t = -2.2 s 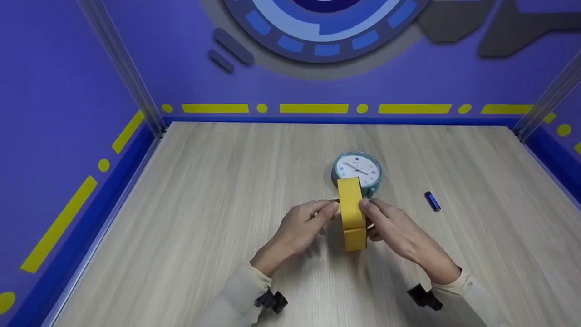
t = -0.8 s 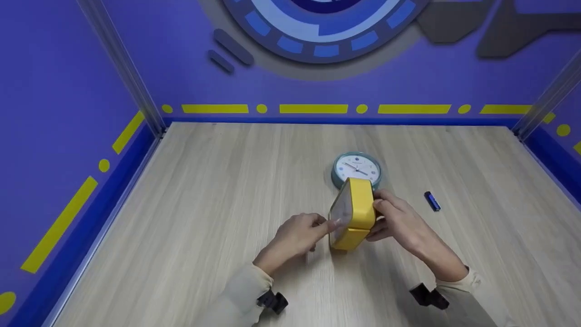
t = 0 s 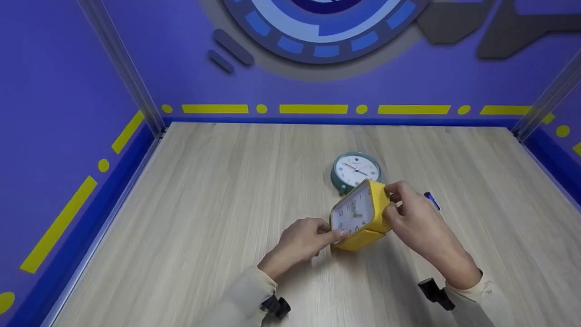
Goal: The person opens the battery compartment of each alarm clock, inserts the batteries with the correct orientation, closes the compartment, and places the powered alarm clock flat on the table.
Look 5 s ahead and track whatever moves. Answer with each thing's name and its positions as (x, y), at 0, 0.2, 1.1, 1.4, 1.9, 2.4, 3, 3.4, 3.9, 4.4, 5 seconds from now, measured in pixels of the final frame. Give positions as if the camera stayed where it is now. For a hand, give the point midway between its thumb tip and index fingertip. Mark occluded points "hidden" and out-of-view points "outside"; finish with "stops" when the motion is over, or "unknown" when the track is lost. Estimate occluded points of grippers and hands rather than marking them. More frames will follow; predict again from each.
yellow rectangular alarm clock: (360, 214) (359, 214) (353, 220) (351, 220) (349, 222) (345, 226) (343, 228) (342, 228) (338, 229) (328, 226) (317, 222)
left hand: (342, 237) (343, 238) (336, 236) (333, 234) (330, 233) (325, 234) (323, 235) (322, 235) (318, 234) (309, 235) (298, 232)
right hand: (389, 199) (385, 199) (390, 211) (384, 214) (384, 220) (381, 228) (380, 233) (380, 234) (375, 233) (364, 231) (352, 225)

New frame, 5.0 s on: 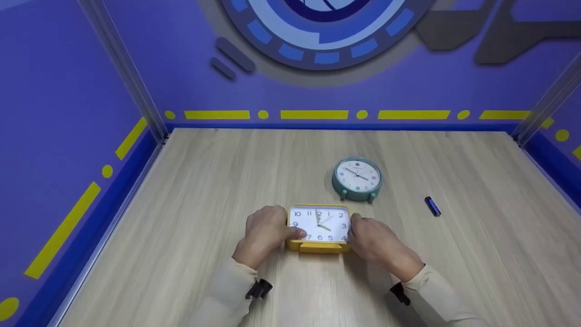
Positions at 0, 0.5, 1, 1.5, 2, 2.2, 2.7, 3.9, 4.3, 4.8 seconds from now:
yellow rectangular alarm clock: (319, 227) (310, 222) (303, 213) (296, 205) (290, 196) (288, 193) (285, 187) (280, 180) stops
left hand: (299, 236) (292, 231) (284, 221) (277, 212) (272, 202) (270, 198) (267, 191) (261, 184) stops
right hand: (353, 230) (346, 225) (336, 214) (328, 208) (322, 197) (320, 195) (317, 188) (311, 178) stops

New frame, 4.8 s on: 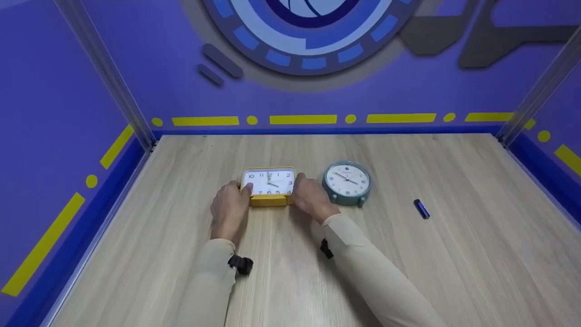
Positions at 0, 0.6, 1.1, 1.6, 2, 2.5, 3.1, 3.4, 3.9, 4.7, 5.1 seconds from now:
left hand: (250, 188) (251, 177) (285, 181) (302, 187) (315, 193) (323, 197) (327, 192) (329, 192) (328, 193) (338, 200) (336, 199)
right hand: (301, 186) (304, 192) (311, 192) (319, 193) (330, 195) (341, 195) (359, 194) (368, 195) stops

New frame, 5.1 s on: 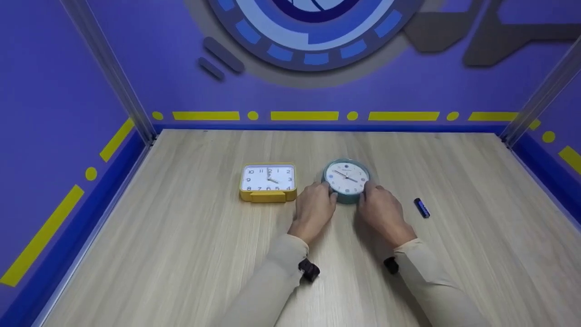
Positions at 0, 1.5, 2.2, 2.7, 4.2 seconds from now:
teal round alarm clock: (347, 180) (349, 210) (348, 218) (349, 219) (339, 227)
left hand: (336, 197) (341, 232) (343, 243) (327, 227) (319, 233)
right hand: (365, 195) (373, 232) (374, 238) (374, 242) (368, 221)

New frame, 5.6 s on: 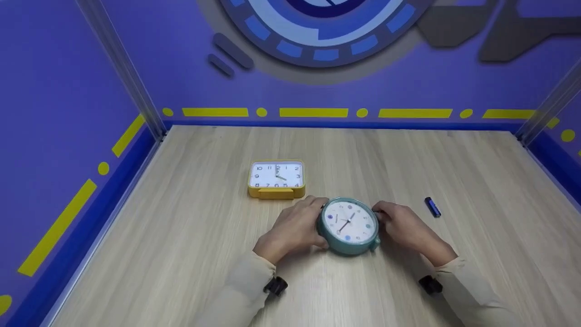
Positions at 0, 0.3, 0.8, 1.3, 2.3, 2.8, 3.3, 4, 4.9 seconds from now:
teal round alarm clock: (349, 225) (349, 226) (350, 222) (349, 217) (351, 212) stops
left hand: (332, 226) (336, 227) (334, 226) (333, 221) (334, 208) (330, 204) stops
right hand: (377, 218) (378, 219) (379, 217) (373, 228) (375, 220) (375, 210) (377, 202) (377, 200) (373, 205)

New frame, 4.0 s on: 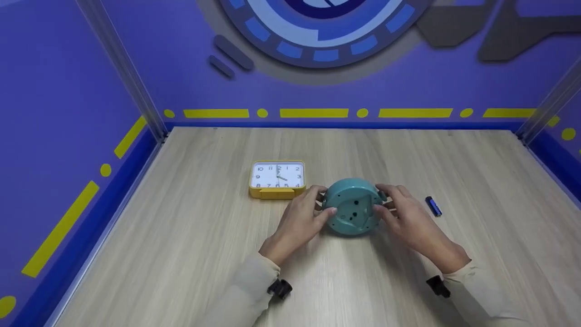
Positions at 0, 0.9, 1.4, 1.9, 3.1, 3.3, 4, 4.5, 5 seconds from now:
teal round alarm clock: (352, 208) (349, 211) (349, 212) (348, 219) stops
left hand: (335, 203) (333, 203) (335, 203) (338, 213) (342, 221) (343, 222) (339, 221) (335, 218) (337, 217)
right hand: (378, 200) (374, 205) (373, 207) (369, 214) (368, 216) (371, 213) (371, 222) stops

